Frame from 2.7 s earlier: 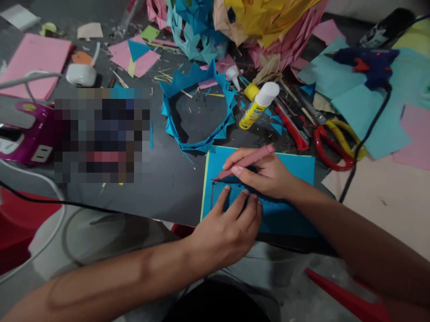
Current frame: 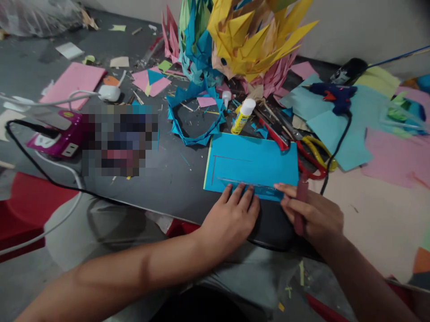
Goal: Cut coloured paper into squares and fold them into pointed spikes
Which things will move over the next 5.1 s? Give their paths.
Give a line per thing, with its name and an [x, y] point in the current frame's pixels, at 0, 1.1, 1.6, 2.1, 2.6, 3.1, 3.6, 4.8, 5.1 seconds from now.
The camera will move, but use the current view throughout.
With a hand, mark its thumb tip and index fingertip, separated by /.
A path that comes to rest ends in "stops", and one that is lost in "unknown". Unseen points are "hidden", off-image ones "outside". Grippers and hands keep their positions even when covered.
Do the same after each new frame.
pink marker pen: [301, 204] [287, 216] [288, 216] [289, 215] [290, 214] [241, 173] [240, 178] [280, 173] [283, 171]
clear plastic ruler: [250, 189] [247, 196] [248, 196] [248, 196] [249, 196] [252, 198] stops
left hand: [253, 213]/[257, 197] [235, 221]/[243, 207] stops
right hand: [284, 202]/[277, 205] [276, 221]/[268, 224] [275, 220]/[271, 223] unknown

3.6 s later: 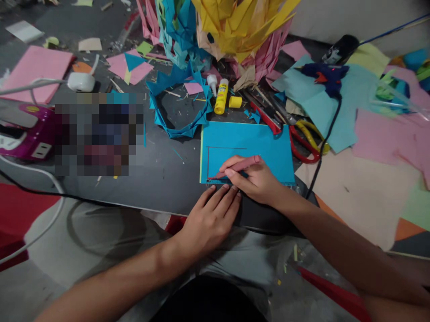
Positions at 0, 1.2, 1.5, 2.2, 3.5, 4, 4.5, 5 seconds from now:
pink marker pen: [235, 168] [275, 160] [279, 157] [287, 151] [297, 132] [298, 131] [279, 137] [279, 139]
clear plastic ruler: [249, 189] [248, 188] [249, 187] [250, 187] [260, 202] [242, 182] stops
left hand: [233, 212]/[241, 197] [233, 212]/[241, 196] [234, 212]/[240, 195] [233, 212]/[241, 197] [265, 217]/[256, 214] [240, 176]/[236, 159] [245, 178]/[239, 153] [246, 187]/[240, 152]
right hand: [226, 171]/[222, 177] [263, 161]/[259, 172] [264, 159]/[260, 170] [273, 151]/[266, 162] [301, 122]/[287, 131] [297, 122]/[281, 130] [273, 135]/[262, 142] [271, 137]/[262, 143]

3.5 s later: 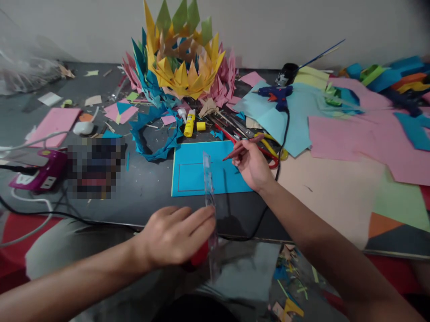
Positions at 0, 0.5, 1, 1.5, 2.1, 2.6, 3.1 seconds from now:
pink marker pen: [243, 148] [243, 147] [231, 154] [230, 155] [226, 172] [233, 168] [224, 179]
clear plastic ruler: [211, 210] [206, 194] [209, 193] [208, 192] [209, 193] [209, 193] [206, 197]
left hand: [207, 222]/[209, 221] [204, 189]/[204, 175] [211, 190]/[207, 169] [212, 198]/[208, 168] [214, 200]/[208, 170] [215, 199]/[208, 169] [157, 179]/[203, 153]
right hand: [243, 140]/[237, 148] [240, 141]/[232, 148] [223, 153]/[221, 158] [221, 155]/[220, 160] [216, 174]/[219, 184] [221, 169]/[222, 179] [213, 183]/[213, 182]

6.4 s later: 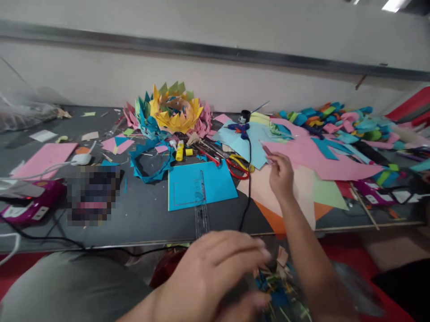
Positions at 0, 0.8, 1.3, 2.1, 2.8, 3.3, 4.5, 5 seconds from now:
pink marker pen: [269, 155] [265, 169] stops
clear plastic ruler: [200, 203] [159, 195] [146, 195] stops
blue and green paper stack: [202, 184] [202, 184] [201, 183] [190, 182] [209, 220] [208, 205] [205, 205] [205, 205]
left hand: [241, 274]/[248, 242] [158, 234]/[170, 219] [184, 202]/[175, 184] [185, 208]/[205, 206] [186, 225]/[199, 217] [190, 215]/[184, 201] [186, 207]/[185, 198] [180, 209]/[183, 196]
right hand: [273, 166]/[264, 160] [265, 170]/[261, 169] [227, 162]/[224, 160] [211, 182]/[205, 173] [226, 213]/[215, 209] [222, 208]/[223, 201] [218, 200]/[217, 191] [218, 200]/[216, 190]

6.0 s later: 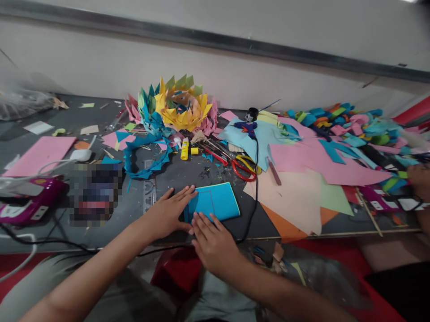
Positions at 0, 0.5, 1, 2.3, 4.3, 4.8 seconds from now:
blue and green paper stack: [212, 203] [212, 205] [211, 203] [223, 216] [211, 295] [219, 316]
left hand: [191, 224]/[197, 192] [195, 228]/[195, 190] [196, 228]/[198, 218] [199, 206]/[197, 213] [195, 291]/[203, 309] unknown
right hand: [193, 236]/[189, 220] [234, 226]/[226, 212] [228, 221]/[226, 214] [249, 198]/[246, 203] [218, 306]/[220, 297] [239, 308]/[240, 307]

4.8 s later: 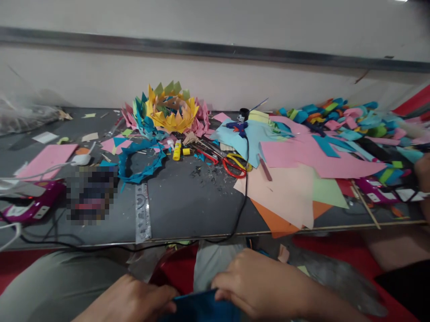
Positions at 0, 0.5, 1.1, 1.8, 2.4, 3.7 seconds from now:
blue and green paper stack: [200, 307] [192, 288] [190, 197] [184, 171] [189, 185] [165, 166]
red and yellow scissors: [232, 161] [232, 161] [229, 162] [241, 135] [218, 159] [215, 171]
right hand: [220, 299]/[222, 299] [229, 260]/[203, 255] [233, 166]/[235, 163] [234, 144]/[234, 143] [198, 176]/[200, 165] [200, 178]/[205, 171]

